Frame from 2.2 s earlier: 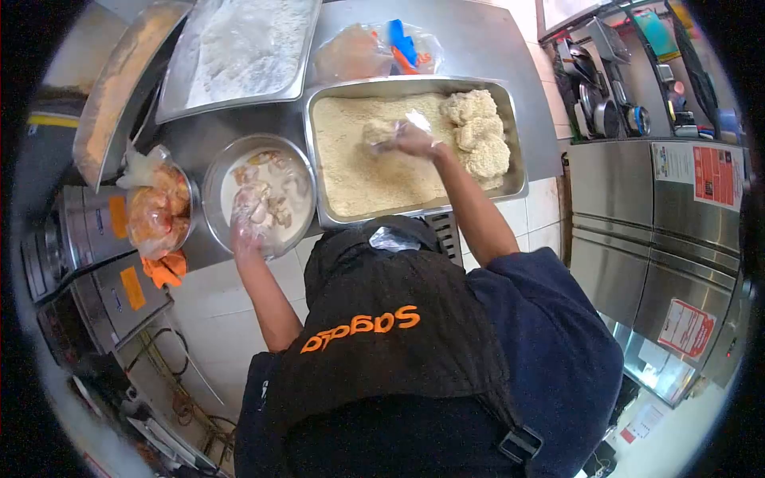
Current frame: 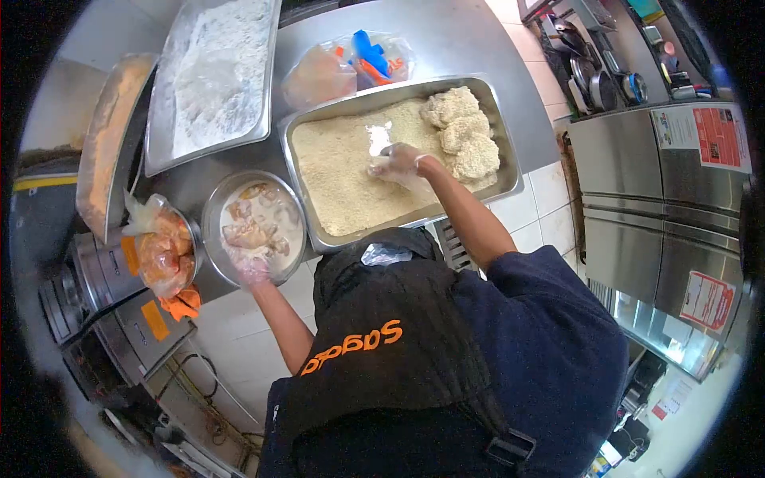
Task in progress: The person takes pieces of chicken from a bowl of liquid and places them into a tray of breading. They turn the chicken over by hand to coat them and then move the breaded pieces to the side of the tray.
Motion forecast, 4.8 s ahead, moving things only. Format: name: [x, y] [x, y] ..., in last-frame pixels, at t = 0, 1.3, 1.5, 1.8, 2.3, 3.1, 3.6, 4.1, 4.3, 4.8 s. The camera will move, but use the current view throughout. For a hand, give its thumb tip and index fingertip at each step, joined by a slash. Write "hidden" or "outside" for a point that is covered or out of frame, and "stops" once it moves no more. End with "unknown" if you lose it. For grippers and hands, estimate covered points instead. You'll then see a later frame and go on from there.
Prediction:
breaded chicken piece: [385, 167] [450, 108] stops
chicken piece: [247, 234] [244, 246] [234, 253] [241, 235] [325, 153] [355, 167] [354, 164] [352, 161] [359, 154] [363, 162]
left hand: [229, 235]/[239, 222] [244, 251]/[238, 233] [234, 250]/[237, 238] [240, 241]/[221, 238] [324, 175]/[321, 162] [280, 240]/[268, 239] [284, 238]/[275, 233] [254, 234]/[252, 221] [260, 249]/[258, 240] [235, 236]/[247, 227]
right hand: [372, 172]/[383, 161] [328, 198]/[325, 204] [344, 189]/[344, 185] [367, 161]/[369, 159] [390, 145]/[390, 148] [389, 177]/[387, 184] [303, 144]/[316, 143] [333, 162]/[337, 149] [336, 157]/[343, 146] [340, 157]/[352, 138]

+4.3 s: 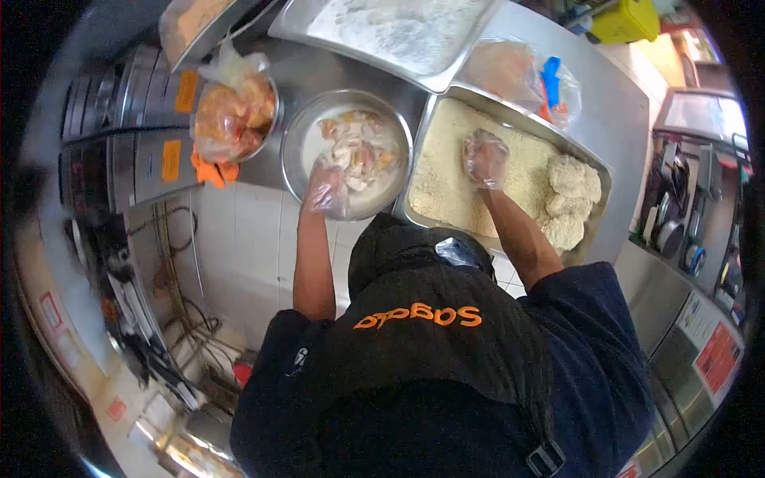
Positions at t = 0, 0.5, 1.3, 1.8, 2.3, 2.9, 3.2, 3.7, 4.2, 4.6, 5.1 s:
chicken piece: [483, 157] [482, 166] [501, 163] [498, 160] [497, 157] [496, 153] [495, 157] [482, 175] [483, 166] [492, 179] [495, 166]
left hand: [332, 171]/[334, 161] [329, 152]/[344, 150] [346, 148]/[361, 143] [351, 152]/[362, 142] [341, 157]/[352, 149] [320, 152]/[316, 133] [341, 162]/[332, 158] [335, 160]/[329, 152] [343, 163]/[344, 152] [317, 147]/[326, 139] [334, 158]/[337, 148]
right hand: [464, 145]/[474, 139] [469, 149]/[488, 139] [509, 168]/[519, 156] [454, 177]/[448, 163] [491, 139]/[502, 137] [480, 140]/[495, 129] [478, 146]/[492, 136] [466, 156]/[478, 151] [462, 156]/[484, 147] [487, 196]/[489, 173] [473, 211]/[477, 202]

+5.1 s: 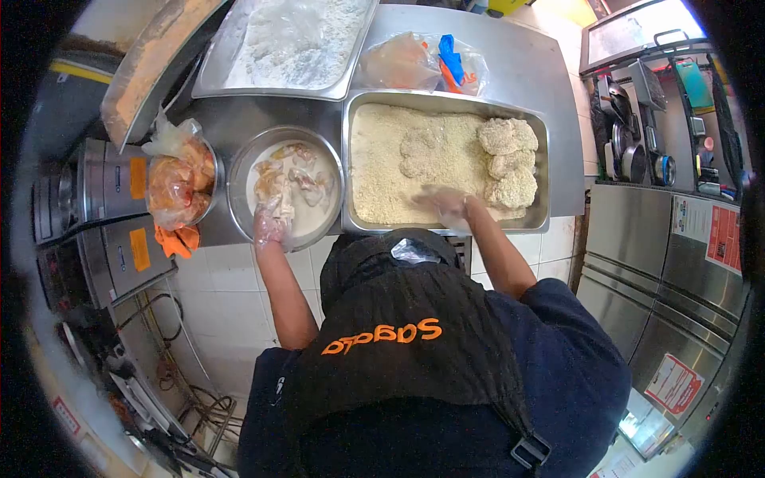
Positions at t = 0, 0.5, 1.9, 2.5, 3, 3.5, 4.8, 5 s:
chicken piece: [424, 153] [424, 151] [516, 172] [511, 158] stops
chicken piece: [274, 184] [266, 188] [255, 204] [245, 201] [338, 164] [398, 164] stops
left hand: [276, 195]/[277, 186] [260, 191]/[264, 181] [256, 206]/[251, 193] [243, 208]/[243, 196] [322, 175]/[323, 157] [380, 182]/[381, 179] [250, 180]/[264, 163] [285, 183]/[284, 182]
right hand: [418, 201]/[421, 193] [400, 166]/[408, 161] [531, 154]/[538, 149] [363, 174]/[362, 150] [446, 144]/[450, 138] [447, 147]/[451, 147] [315, 225]/[313, 219] [371, 155]/[372, 150]

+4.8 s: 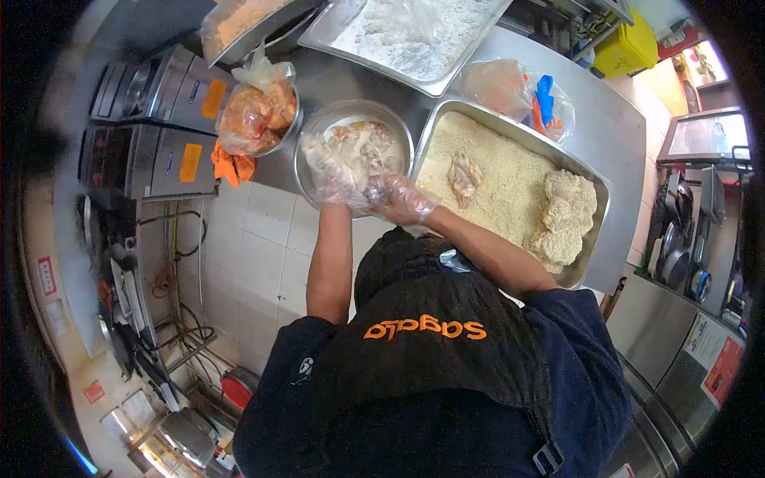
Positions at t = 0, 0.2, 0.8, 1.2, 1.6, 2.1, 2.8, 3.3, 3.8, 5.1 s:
chicken piece: [464, 178] [464, 178] [464, 178] [466, 172] [468, 166] [476, 175] [474, 201] [496, 165] [487, 168] [484, 168]
left hand: [326, 137]/[344, 128] [355, 155]/[353, 154] [367, 159]/[360, 154] [355, 165]/[349, 163] [341, 152]/[346, 155] [353, 142]/[360, 138] [364, 160]/[372, 147] [364, 151]/[375, 139] [355, 140]/[372, 137] [377, 168]/[376, 145]
right hand: [370, 200]/[372, 194] [445, 159]/[447, 154] [495, 215]/[493, 220] [494, 148]/[501, 149] [451, 161]/[461, 156] [465, 157]/[473, 157] [460, 200]/[463, 183] [499, 174]/[503, 162] [451, 189]/[453, 191] [470, 154]/[481, 153]

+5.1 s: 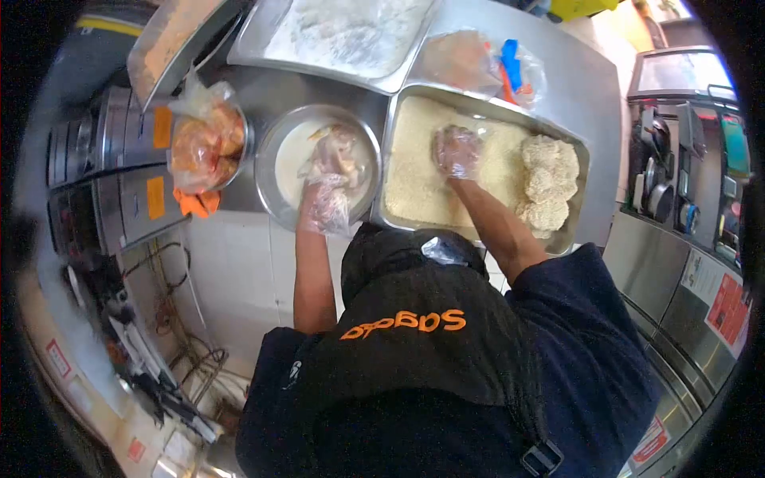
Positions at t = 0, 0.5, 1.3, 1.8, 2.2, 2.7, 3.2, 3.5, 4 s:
chicken piece: [457, 149] [456, 174] [467, 166] [462, 162] [467, 165] [543, 182] [552, 209] stops
chicken piece: hidden hidden hidden hidden [325, 166] [324, 166] [317, 178] [300, 175] [339, 174]
left hand: [344, 180]/[338, 154] [312, 160]/[319, 151] [322, 174]/[326, 165] [317, 169]/[321, 159] [311, 166]/[322, 162] [315, 169]/[329, 158] [306, 169]/[309, 159] [302, 174]/[294, 159] [347, 177]/[344, 160]
right hand: [439, 138]/[451, 134] [441, 171]/[462, 160] [436, 214]/[444, 194] [443, 165]/[453, 161] [456, 169]/[464, 158] [537, 187]/[544, 175] [571, 200]/[577, 195] [453, 154]/[456, 144] [461, 154]/[466, 148]

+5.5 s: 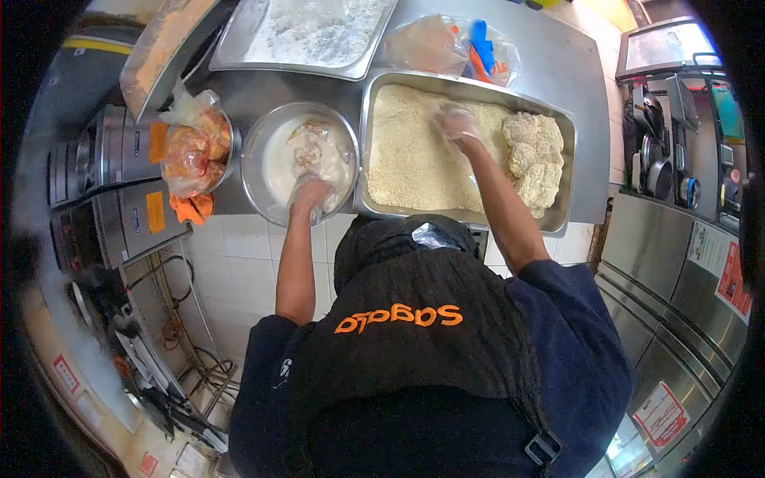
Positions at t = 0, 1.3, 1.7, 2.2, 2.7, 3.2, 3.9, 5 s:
chicken piece: hidden [416, 146] [420, 165] [439, 134] [436, 140] [432, 148] [441, 146] [538, 137]
chicken piece: hidden [316, 169] [301, 167] [301, 166] [298, 173] [297, 168] [307, 165] [278, 178]
left hand: [324, 186]/[321, 188] [315, 174]/[312, 165] [299, 171]/[300, 166] [300, 179]/[300, 171] [284, 166]/[300, 163] [296, 173]/[296, 160] [295, 156]/[301, 152] [272, 178]/[273, 177]
right hand: [430, 120]/[441, 115] [389, 138]/[408, 115] [422, 167]/[426, 161] [467, 191]/[457, 177] [403, 154]/[400, 132] [411, 144]/[416, 126] [425, 130]/[440, 117] [558, 136]/[563, 134]

